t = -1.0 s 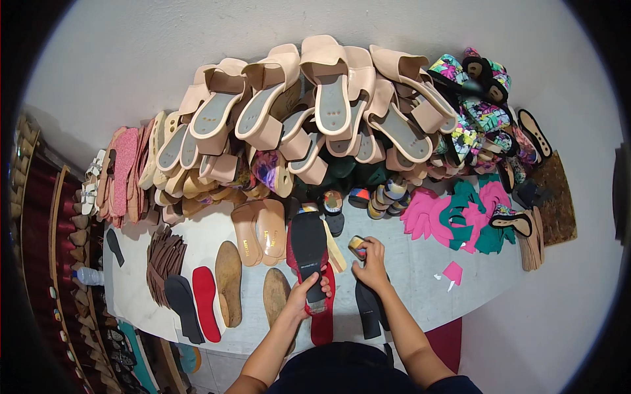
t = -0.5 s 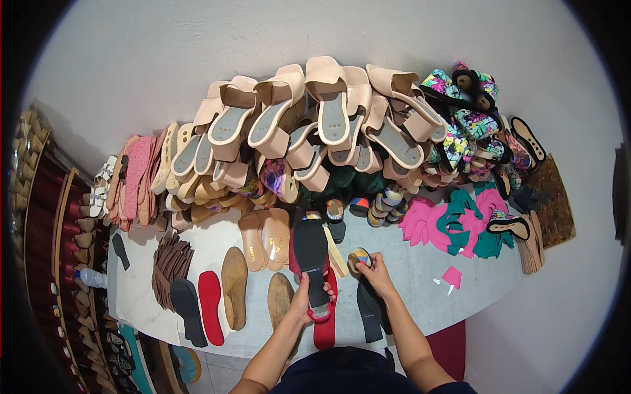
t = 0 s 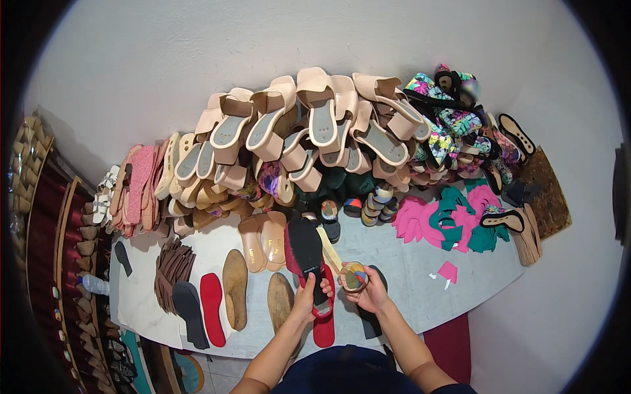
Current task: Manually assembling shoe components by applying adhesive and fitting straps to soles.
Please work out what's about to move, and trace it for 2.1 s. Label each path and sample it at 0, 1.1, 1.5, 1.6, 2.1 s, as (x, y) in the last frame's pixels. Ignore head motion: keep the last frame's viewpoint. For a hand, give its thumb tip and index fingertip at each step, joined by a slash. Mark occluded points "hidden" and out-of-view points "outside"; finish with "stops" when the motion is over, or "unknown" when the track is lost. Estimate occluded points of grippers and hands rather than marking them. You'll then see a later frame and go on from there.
multicolored block heel: (354, 278) (339, 303) stops
left hand: (309, 272)/(321, 274) (312, 274)/(327, 273) (315, 275)/(326, 283) (315, 275)/(326, 284) (324, 273)/(332, 279)
right hand: (366, 266)/(344, 269) (334, 312)/(338, 287) (335, 313)/(340, 289) (337, 313)/(342, 289) (338, 315)/(345, 286)

